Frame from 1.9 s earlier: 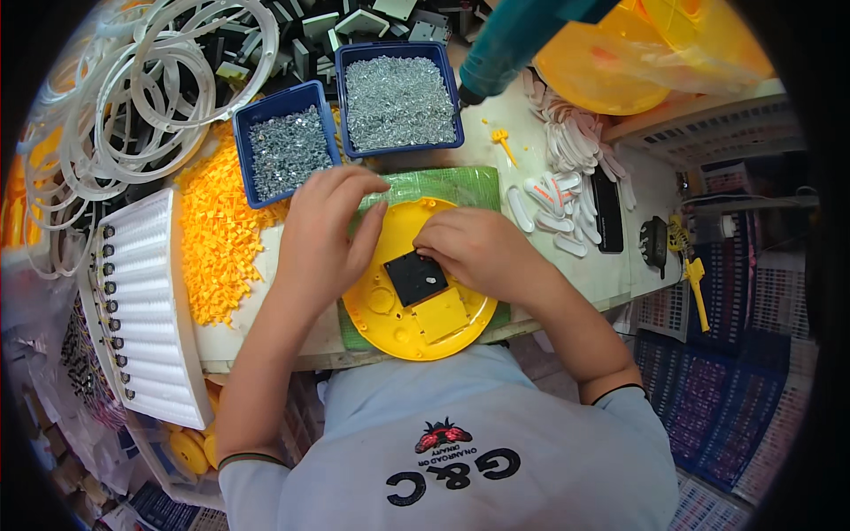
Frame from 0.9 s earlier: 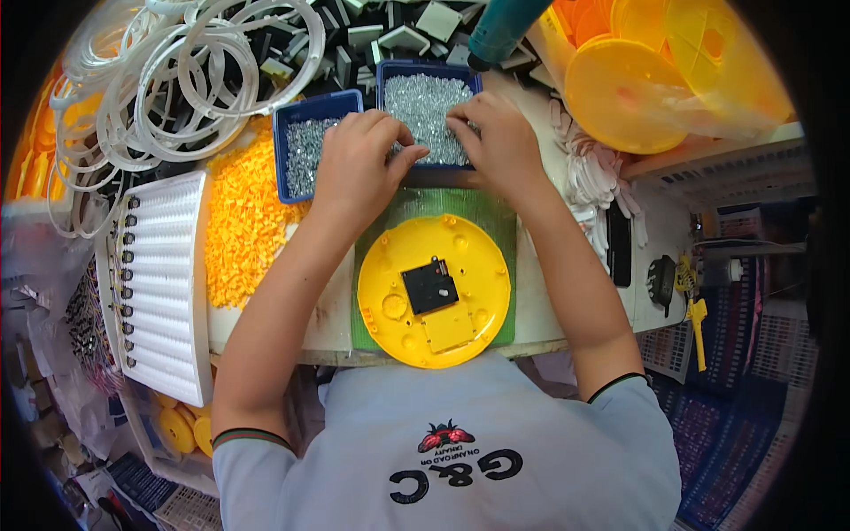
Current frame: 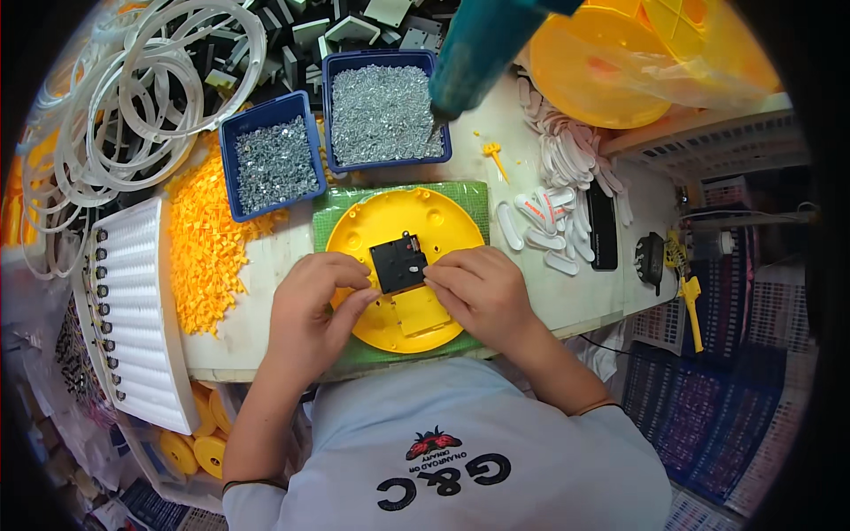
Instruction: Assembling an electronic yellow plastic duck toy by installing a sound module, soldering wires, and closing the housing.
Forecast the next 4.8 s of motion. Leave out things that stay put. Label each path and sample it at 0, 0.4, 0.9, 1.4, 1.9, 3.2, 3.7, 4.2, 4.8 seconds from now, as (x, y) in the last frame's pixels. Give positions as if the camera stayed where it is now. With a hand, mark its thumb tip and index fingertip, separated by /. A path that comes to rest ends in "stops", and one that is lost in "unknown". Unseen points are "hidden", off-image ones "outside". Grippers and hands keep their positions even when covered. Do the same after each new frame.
yellow round housing with black module: (405, 269) (405, 269) (405, 269) (405, 269) (408, 274) (391, 285) stops
teal electric screwdriver: (489, 40) (489, 40) (611, 90) (604, 104) (594, 211) (602, 237) (539, 181) (515, 181) (432, 209)
left hand: (375, 299)/(361, 288) (387, 301)/(376, 292) (395, 304)/(387, 294) (389, 302)/(386, 287) (419, 300)/(410, 244) (392, 309)/(388, 253) (376, 336)/(379, 303) stops
right hand: (435, 286)/(435, 274) (440, 284)/(438, 274) (645, 288)/(484, 82) (533, 177)/(460, 98) (645, 264)/(500, 170) (612, 268)/(451, 207) (578, 215)/(406, 175) (573, 210)/(384, 174) (448, 218)/(334, 231)

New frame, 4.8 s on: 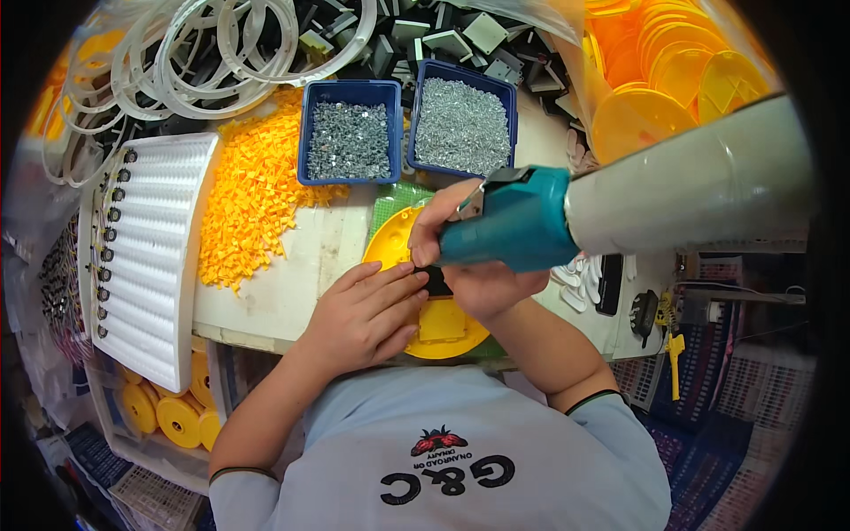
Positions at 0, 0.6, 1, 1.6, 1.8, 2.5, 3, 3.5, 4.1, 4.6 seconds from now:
teal electric screwdriver: (531, 219) (563, 293) (554, 283) (658, 138) stops
small wired speaker module: hidden hidden hidden hidden hidden hidden hidden hidden (167, 272) (396, 366)
small wired speaker module: hidden hidden hidden hidden hidden hidden hidden (174, 213) (216, 275) (216, 275)
left hand: (410, 324)/(421, 295) (404, 318)/(414, 285) (423, 319)/(428, 285) (126, 167)/(122, 158) (133, 167)/(131, 159) (115, 168)/(112, 169) (64, 160)/(70, 156) (75, 156)/(79, 150) (142, 285)/(129, 265) (374, 387)/(388, 389)
right hand: (541, 229)/(422, 215) (456, 300)/(444, 283) (591, 302)/(476, 233) (451, 296)/(445, 268) (453, 290)/(449, 266) (600, 242)/(627, 187) (676, 264)/(598, 153) (650, 294)/(677, 208) (453, 323)/(431, 286) (407, 376)/(388, 353)

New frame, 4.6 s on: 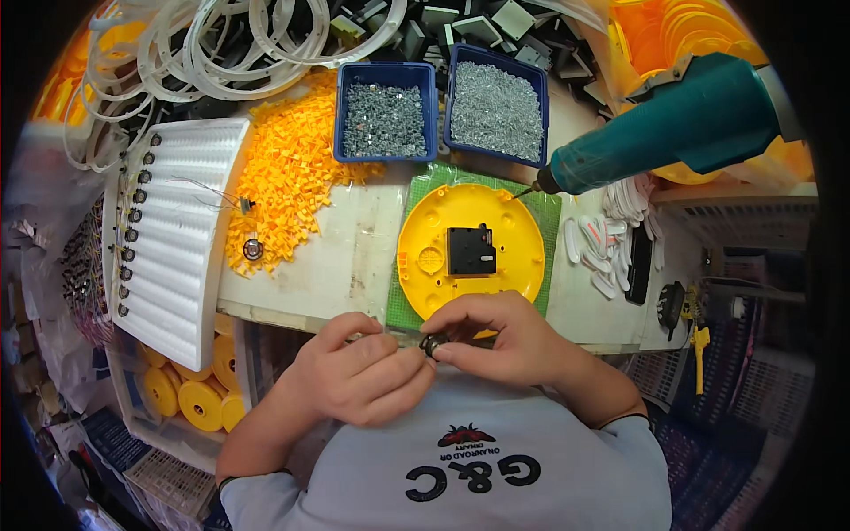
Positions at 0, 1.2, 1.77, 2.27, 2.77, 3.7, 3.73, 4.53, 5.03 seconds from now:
small wired speaker module: (432, 345) (425, 262) stops
small wired speaker module: (252, 248) (247, 204) (264, 174) (280, 150) stops
pile of small yellow plastic pieces: (286, 173) (290, 165) (299, 139) (288, 136) (299, 132) (288, 139) (288, 139) (290, 133) (295, 130)
left hand: (408, 366)/(423, 367) (313, 253)/(263, 211) (315, 164)/(281, 125) (309, 264)/(261, 224) (329, 214)/(277, 170) (294, 258)/(236, 233) (294, 255)/(235, 230) (287, 173)/(228, 152) (353, 191)/(275, 137)
right hand: (443, 355)/(423, 332) (441, 272)/(436, 254) stops

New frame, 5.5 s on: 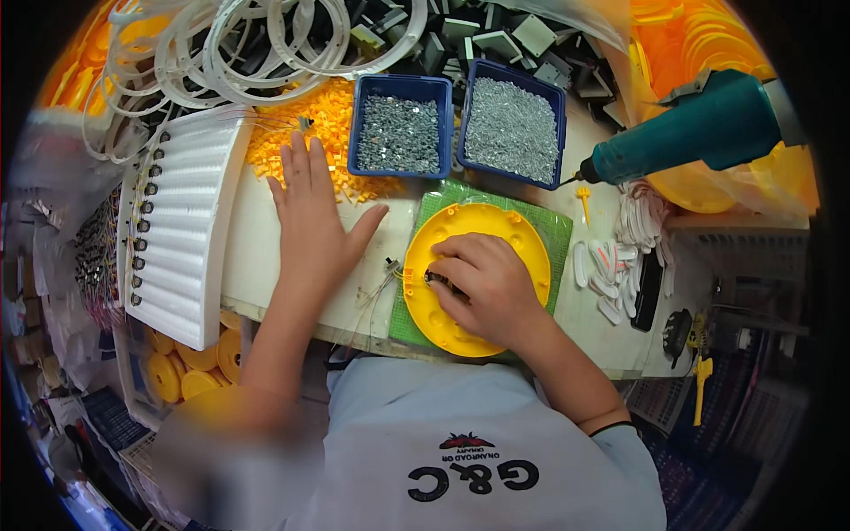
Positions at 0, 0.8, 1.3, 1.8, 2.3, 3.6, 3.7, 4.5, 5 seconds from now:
yellow round housing with black module: (477, 279) (477, 279) (477, 279) (477, 279) (477, 279) (465, 287) (464, 285) (491, 289) (491, 289)
teal electric screwdriver: (697, 126) (704, 167) (678, 186) (643, 248) (644, 256) (557, 219) (557, 214) (641, 243) (647, 246)
small wired speaker module: (433, 277) (451, 278) stops
left hand: (375, 208)/(314, 144) (384, 141)/(378, 136) (417, 248)/(417, 240) (448, 297)/(444, 285) (449, 298)/(443, 285) (442, 283)/(429, 224) (443, 283)/(430, 224) (386, 143)/(378, 138) (427, 241)/(420, 234)
right hand: (441, 285)/(443, 271) (647, 275)/(690, 190) (696, 258)/(566, 142) (673, 281)/(515, 215) (671, 296)/(510, 225) (561, 235)/(438, 215) (565, 233)/(440, 211) (666, 276)/(526, 223) (671, 288)/(526, 224)

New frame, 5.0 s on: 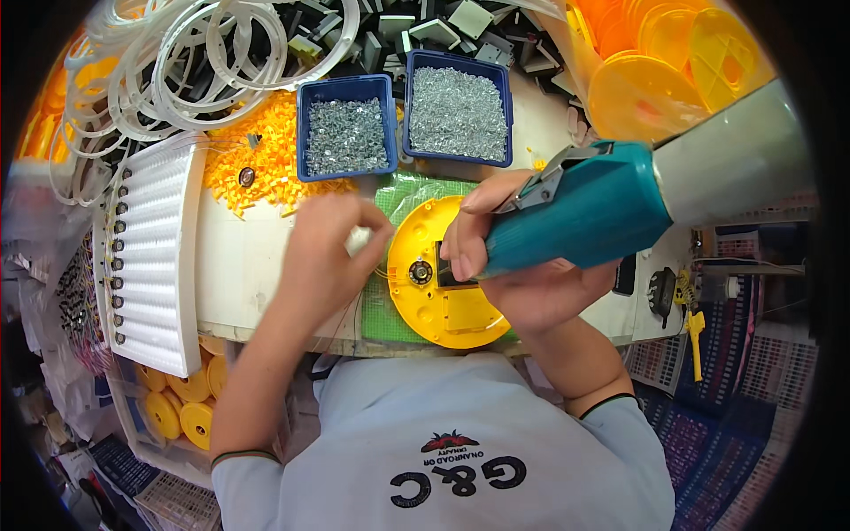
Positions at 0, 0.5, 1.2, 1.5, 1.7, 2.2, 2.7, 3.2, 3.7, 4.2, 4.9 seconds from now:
teal electric screwdriver: (604, 203) (581, 213) (565, 230) (554, 233) (543, 234) (503, 268) (616, 166) (640, 85) stops
left hand: (384, 237)/(375, 230) (417, 285)/(426, 267) (419, 316)/(419, 255) (415, 336)/(412, 261) (416, 335)/(412, 262) (417, 330)/(411, 261) (340, 295)/(339, 266) (367, 274)/(358, 257) (324, 317)/(335, 307) (359, 306)/(372, 296) (322, 278)/(313, 270)
right hand: (634, 240)/(467, 199) (632, 239)/(459, 195) (622, 262)/(466, 211) (609, 265)/(457, 218) (604, 263)/(460, 219) (527, 278)/(422, 261) (655, 223)/(521, 115) (627, 225)/(594, 151) (597, 235)/(568, 202) (566, 252)/(551, 236) (634, 292)/(631, 282)

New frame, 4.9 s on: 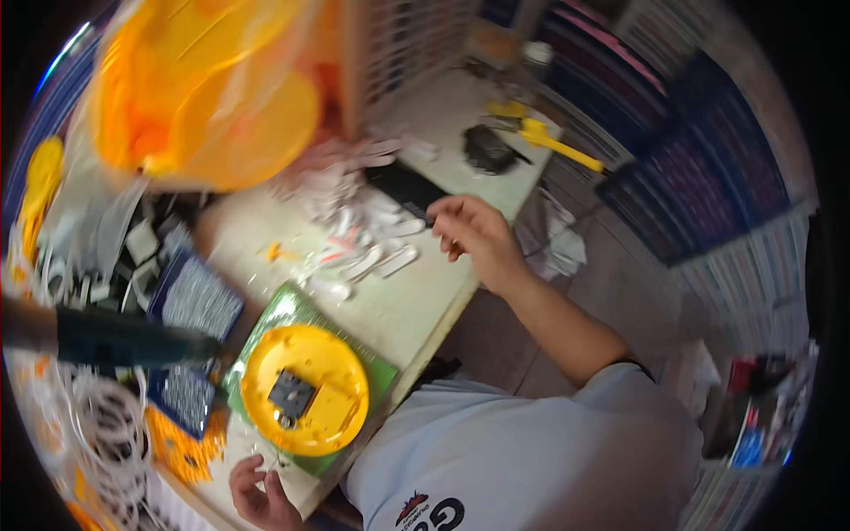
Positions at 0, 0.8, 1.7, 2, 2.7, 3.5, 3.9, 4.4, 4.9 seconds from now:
yellow round housing with black module: (305, 390) (305, 388) (274, 383) stops
yellow soldering iron: (542, 137) (589, 163) (349, 389) (343, 397) (341, 400) (343, 398) (344, 389) (347, 388) (353, 376)
left hand: (269, 472)/(260, 474) (340, 450)/(336, 450) (295, 432)/(287, 429) (291, 426)/(281, 422) (293, 418)/(284, 418) (291, 418)/(284, 417) (292, 418)/(285, 418) (292, 419)/(284, 418) (258, 453)/(252, 439)
right hand: (439, 218)/(432, 211) (590, 164)/(591, 167) (362, 389)/(336, 366) (360, 398)/(336, 377) (362, 400)/(339, 380) (365, 402)/(337, 378) (365, 394)/(343, 364) (367, 389)/(346, 361) (372, 380)/(354, 348)

